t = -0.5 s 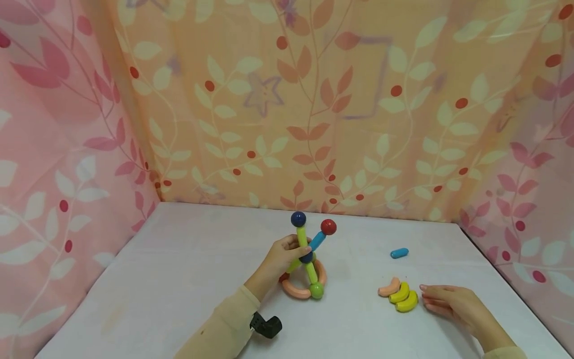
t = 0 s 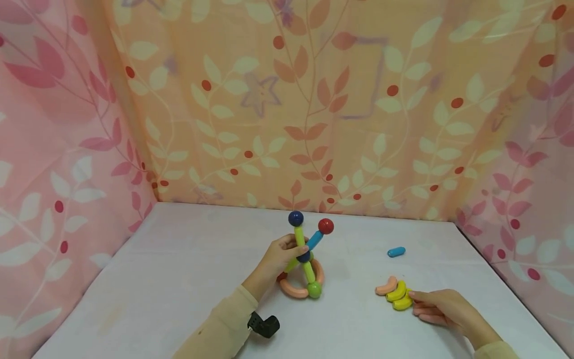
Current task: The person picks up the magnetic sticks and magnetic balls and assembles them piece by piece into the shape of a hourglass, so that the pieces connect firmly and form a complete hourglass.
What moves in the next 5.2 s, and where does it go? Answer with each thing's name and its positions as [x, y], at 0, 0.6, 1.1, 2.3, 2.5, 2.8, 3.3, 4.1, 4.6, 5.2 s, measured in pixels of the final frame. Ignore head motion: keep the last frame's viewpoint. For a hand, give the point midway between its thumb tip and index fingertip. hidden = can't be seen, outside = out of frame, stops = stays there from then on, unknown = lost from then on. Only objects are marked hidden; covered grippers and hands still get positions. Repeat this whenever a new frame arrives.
yellow curved magnetic stick: [404, 303] [401, 295] [396, 274] [325, 213] [325, 213] [323, 212] [322, 212] [318, 216] stops
yellow curved magnetic stick: [398, 292] [392, 287] [386, 294] stops
left hand: [308, 244] [308, 244] [308, 243] [308, 243] [308, 243] [304, 238] [300, 235] stops
right hand: [412, 300] [403, 293] [394, 267] [325, 209] [326, 209] [325, 209] [323, 208] [316, 214] stops

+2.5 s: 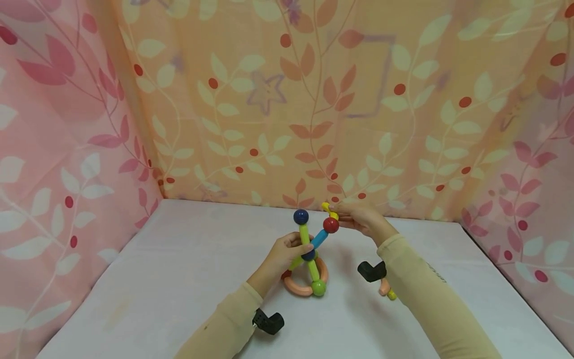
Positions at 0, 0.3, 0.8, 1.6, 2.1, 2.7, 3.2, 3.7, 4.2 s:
yellow curved magnetic stick: [331, 211] [330, 211] [328, 211] [324, 215] [322, 216] stops
left hand: [312, 242] [309, 237] stops
right hand: [331, 207] [330, 208] [328, 207] [322, 213] [321, 215] [321, 215] [322, 217] [319, 215] [326, 213]

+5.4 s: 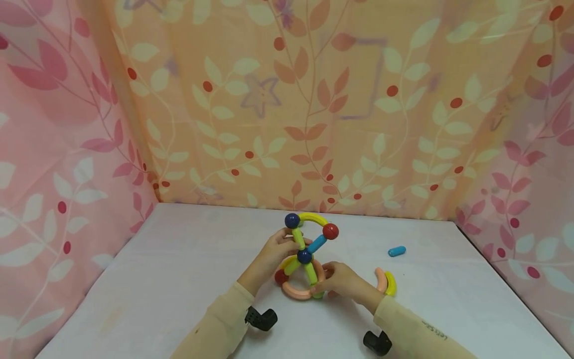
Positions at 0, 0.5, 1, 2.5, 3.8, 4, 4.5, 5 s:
short blue magnetic stick: [397, 251] [397, 251] hidden [397, 253] [350, 246] [337, 248] [317, 245] [314, 247]
right hand: [316, 281] [321, 278] [374, 249] [399, 250] [350, 243] [337, 245] [316, 249] [311, 251]

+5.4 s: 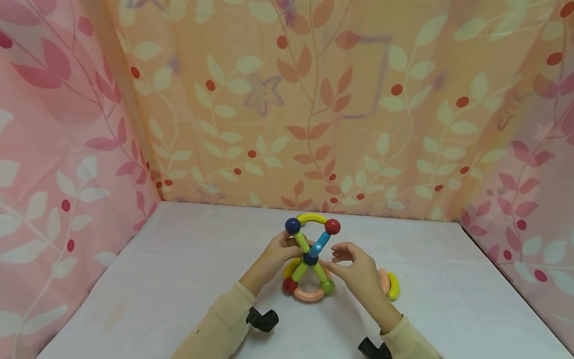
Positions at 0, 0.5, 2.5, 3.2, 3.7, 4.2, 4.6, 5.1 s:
yellow curved magnetic stick: [312, 217] [308, 217] [295, 217] stops
green magnetic ball: [303, 223] [303, 223] hidden hidden [325, 228] [332, 229] [328, 233] [322, 237]
right hand: [324, 260] [324, 284] [300, 225] [309, 228] [324, 224] [332, 226] [330, 230] [324, 233]

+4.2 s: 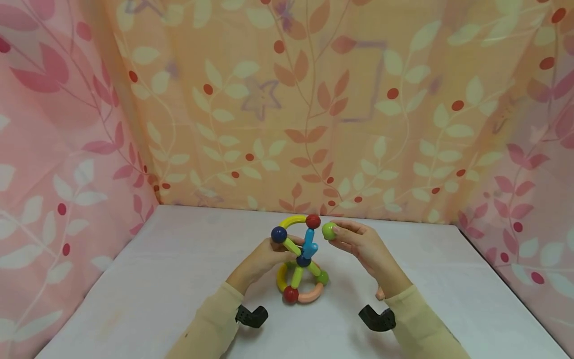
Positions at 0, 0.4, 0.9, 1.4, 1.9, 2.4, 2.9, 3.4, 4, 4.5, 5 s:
yellow curved magnetic stick: [392, 287] [392, 287] [392, 287] [392, 287] [392, 287] [392, 287] [392, 287] [392, 287] [392, 287] [391, 288] [382, 269]
green magnetic ball: [329, 231] [325, 235] [319, 239] stops
right hand: [330, 228] [327, 232] [321, 235] [319, 238] [319, 238] [320, 238] [330, 239] [384, 260] [400, 284] [392, 286] [383, 267]

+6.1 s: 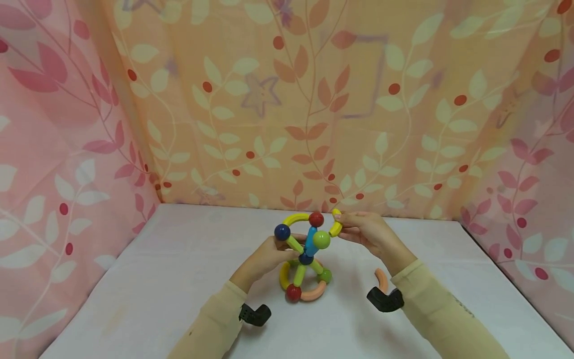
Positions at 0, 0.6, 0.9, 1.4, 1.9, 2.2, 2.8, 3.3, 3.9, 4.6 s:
short blue magnetic stick: [312, 250] [313, 252] [313, 253] [313, 254] [313, 255] [313, 254] [314, 255] [315, 254] [318, 251] [323, 244]
green magnetic ball: [322, 239] [324, 243] [324, 246] [324, 247] [325, 249] [325, 248] [326, 249] [326, 248] [331, 245] [337, 236]
left hand: [302, 247] [302, 246] [303, 246] [303, 246] [303, 247] [303, 247] [303, 247] [302, 245] [294, 235] [287, 224]

